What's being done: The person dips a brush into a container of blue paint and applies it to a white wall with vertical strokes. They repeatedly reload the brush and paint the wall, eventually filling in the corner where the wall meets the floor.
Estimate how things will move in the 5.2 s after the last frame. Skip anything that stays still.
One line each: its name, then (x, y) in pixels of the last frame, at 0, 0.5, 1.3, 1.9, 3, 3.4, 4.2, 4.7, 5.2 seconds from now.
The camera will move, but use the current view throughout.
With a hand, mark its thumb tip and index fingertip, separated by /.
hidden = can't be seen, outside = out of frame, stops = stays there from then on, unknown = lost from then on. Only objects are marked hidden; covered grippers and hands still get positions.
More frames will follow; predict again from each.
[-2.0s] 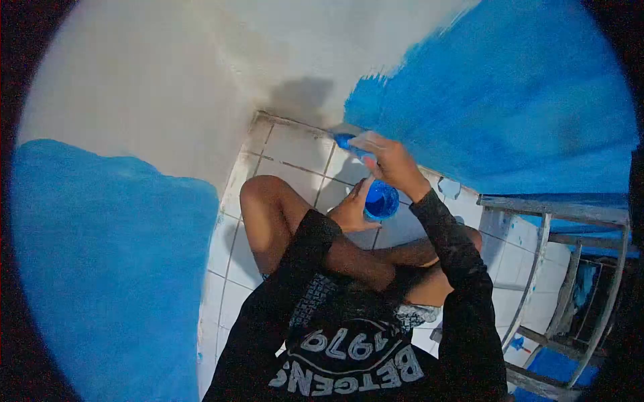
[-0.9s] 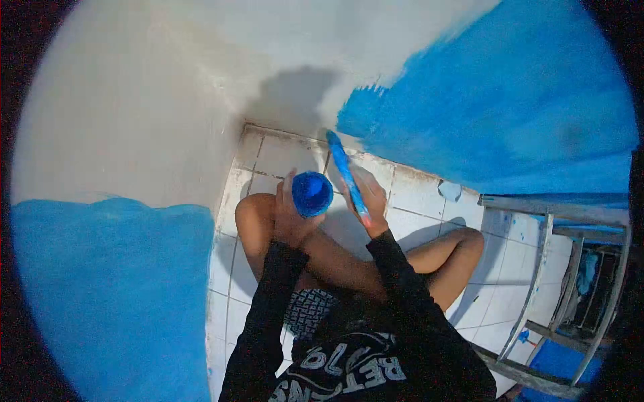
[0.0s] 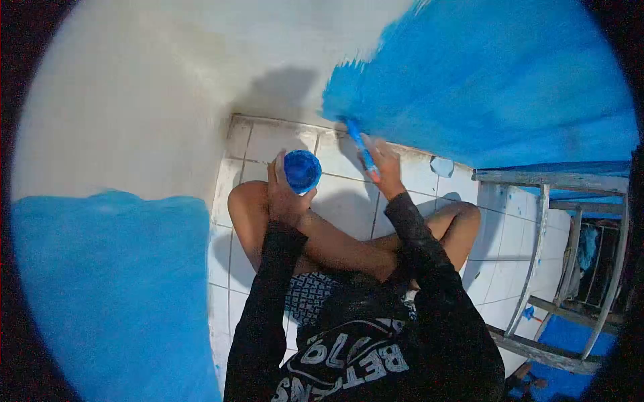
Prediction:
small cup of blue paint: (301, 171) (284, 173) (275, 173) (275, 175) (275, 175) (271, 180) (272, 179) stops
blue paintbrush with red-tipped handle: (360, 146) (318, 146) (296, 139) (324, 145) (393, 159) (308, 141) (280, 133) (318, 141) (360, 150)
left hand: (310, 185)/(284, 151) (302, 186)/(269, 164) (295, 184)/(251, 164) (295, 185)/(252, 165) (296, 185)/(251, 167) (295, 187)/(246, 173) (275, 182)/(244, 173) (294, 177)/(250, 172) (293, 176)/(245, 170)
right hand: (363, 160)/(362, 134) (331, 155)/(312, 139) (306, 148)/(291, 132) (336, 152)/(327, 139) (405, 177)/(392, 153) (327, 159)/(304, 133) (290, 144)/(278, 130) (332, 150)/(316, 133) (374, 158)/(361, 143)

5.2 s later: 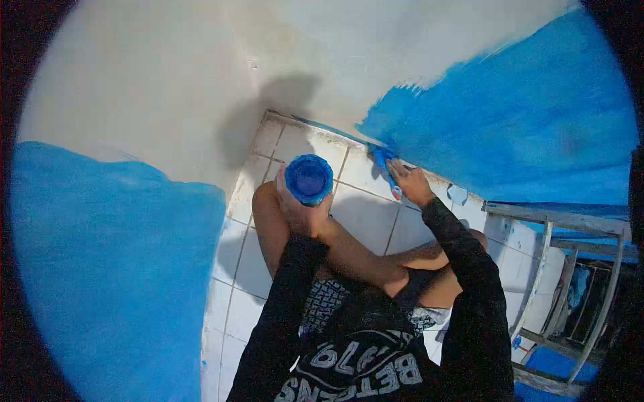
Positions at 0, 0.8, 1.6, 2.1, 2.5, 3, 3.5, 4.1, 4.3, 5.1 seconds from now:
small cup of blue paint: (309, 179) (310, 181) (305, 191) (303, 187) (303, 189) (303, 189) (309, 193) (313, 190) (317, 189) (373, 193)
blue paintbrush with red-tipped handle: (387, 168) (401, 182) (282, 132) (281, 128) (283, 131) (305, 137) (327, 144) (404, 173) (416, 178) (451, 206)
left hand: (327, 183)/(281, 169) (330, 191)/(282, 171) (328, 198)/(277, 179) (327, 189)/(273, 180) (325, 192)/(277, 182) (321, 190)/(275, 183) (329, 204)/(282, 183) (331, 197)/(291, 178) (334, 191)/(296, 175) (373, 215)/(360, 164)
right hand: (399, 178)/(389, 161) (410, 206)/(403, 175) (291, 141)/(274, 126) (291, 137)/(278, 124) (287, 144)/(289, 138) (303, 153)/(303, 143) (334, 153)/(337, 148) (413, 186)/(406, 169) (424, 196)/(418, 175) (467, 212)/(458, 212)

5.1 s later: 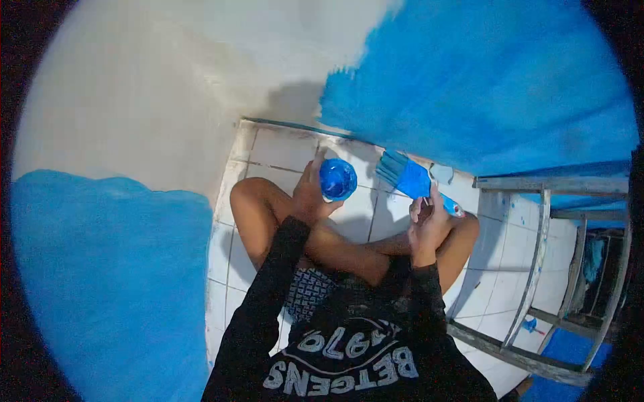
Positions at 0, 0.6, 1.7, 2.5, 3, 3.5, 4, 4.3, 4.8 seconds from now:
small cup of blue paint: (336, 180) (348, 191) (351, 193) (352, 193) (356, 195) stops
blue paintbrush with red-tipped handle: (417, 182) (390, 200) (368, 197) (378, 208) (383, 208) (383, 208) (385, 208) (385, 209) (380, 209)
left hand: (340, 201)/(317, 153) (351, 211)/(337, 169) (350, 213)/(343, 172) (352, 213)/(343, 170) (351, 215)/(345, 172) (352, 217)/(348, 174) (352, 216)/(346, 172) (350, 216)/(346, 172) (352, 217)/(349, 176)
right hand: (435, 187)/(426, 187) (391, 202)/(395, 193) (358, 197)/(367, 190) (375, 208)/(380, 204) (380, 207)/(385, 203) (380, 208)/(387, 206) (383, 210)/(388, 207) (381, 212)/(388, 209) (376, 211)/(384, 209)

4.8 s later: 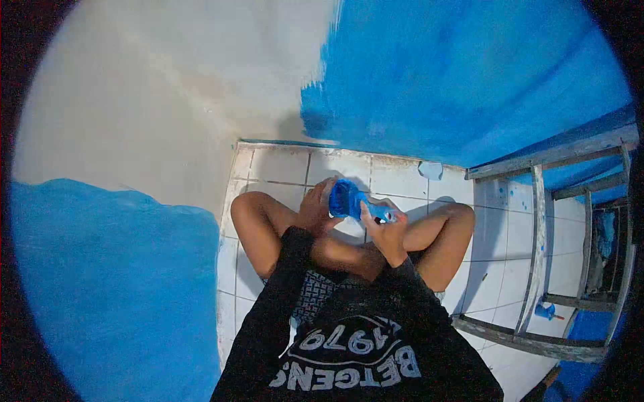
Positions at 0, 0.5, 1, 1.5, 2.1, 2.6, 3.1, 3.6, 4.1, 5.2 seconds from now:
small cup of blue paint: (343, 198) (342, 197) (341, 195) (340, 196) (360, 185) (401, 183) (406, 185) stops
blue paintbrush with red-tipped handle: (364, 206) (363, 206) (360, 207) (365, 205) (403, 193) (440, 186) (436, 191) (429, 183) (379, 167) (348, 154)
left hand: (343, 219)/(334, 179) (341, 217)/(331, 178) (341, 216)/(329, 177) (340, 216)/(326, 175) (366, 203)/(346, 161) (404, 201)/(387, 161) (404, 207)/(387, 168) (323, 241)/(303, 220) (306, 233)/(296, 217) (315, 202)/(311, 198)
right hand: (361, 208)/(369, 206) (362, 209)/(368, 207) (361, 213)/(368, 208) (366, 206)/(370, 206) (421, 195)/(414, 205) (455, 194)/(446, 201) (451, 196)/(442, 199) (443, 188)/(436, 187) (393, 167)/(390, 168) (361, 171)/(343, 149)

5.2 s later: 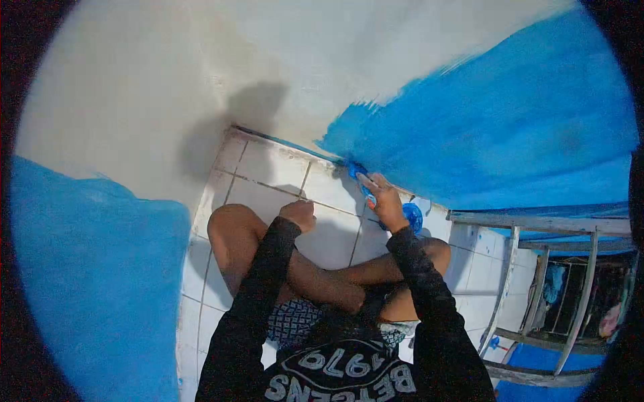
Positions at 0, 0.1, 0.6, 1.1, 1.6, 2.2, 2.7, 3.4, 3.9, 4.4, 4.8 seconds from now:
blue paintbrush with red-tipped handle: (361, 179) (351, 175) (362, 179) (349, 172) (320, 164) (334, 170) (258, 151) (341, 175) (281, 155) (316, 165) (243, 142)
left hand: (311, 219)/(305, 212) (313, 220)/(306, 213) (309, 219)/(306, 214) (309, 217)/(307, 209) (310, 221)/(308, 215) (310, 224)/(307, 218) (311, 223)/(310, 218) (315, 227)/(313, 221) (310, 228)/(308, 222) (314, 229)/(313, 224) (312, 232)/(314, 224)
right hand: (369, 199)/(359, 174) (360, 194)/(349, 169) (365, 199)/(358, 173) (355, 191)/(344, 166) (334, 185)/(321, 160) (341, 184)/(336, 175) (266, 170)/(263, 162) (347, 188)/(342, 180) (290, 175)/(280, 160) (326, 175)/(314, 160) (248, 160)/(240, 147)

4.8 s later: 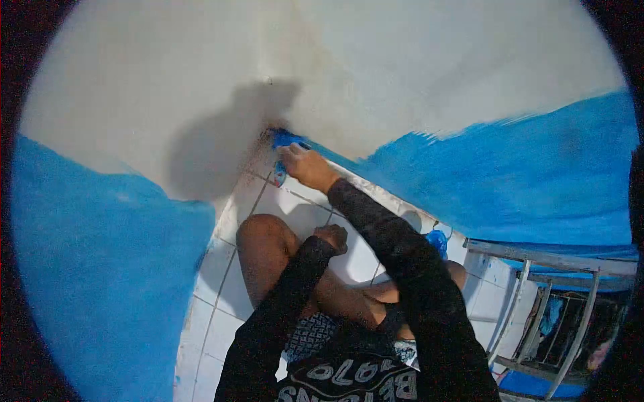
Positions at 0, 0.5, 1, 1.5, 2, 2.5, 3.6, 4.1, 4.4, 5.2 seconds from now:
blue paintbrush with red-tipped handle: (284, 150) (317, 167) (270, 148) (288, 156) (289, 154) (290, 156) (372, 192) (406, 210) (406, 218) (508, 230)
left hand: (338, 248)/(340, 239) (344, 248)/(342, 242) (346, 245)/(345, 235) (348, 238)/(344, 229) (344, 233)/(338, 221) (348, 233)/(341, 225) (343, 232)/(337, 226) (342, 231)/(337, 224) (342, 234)/(339, 226) (372, 242)/(372, 235)
right hand: (288, 169)/(281, 154) (322, 183)/(319, 172) (272, 170)/(268, 150) (293, 169)/(288, 158) (289, 171)/(288, 155) (295, 171)/(289, 157) (382, 207)/(369, 185) (411, 231)/(404, 204) (407, 237)/(412, 212) (501, 234)/(515, 223)

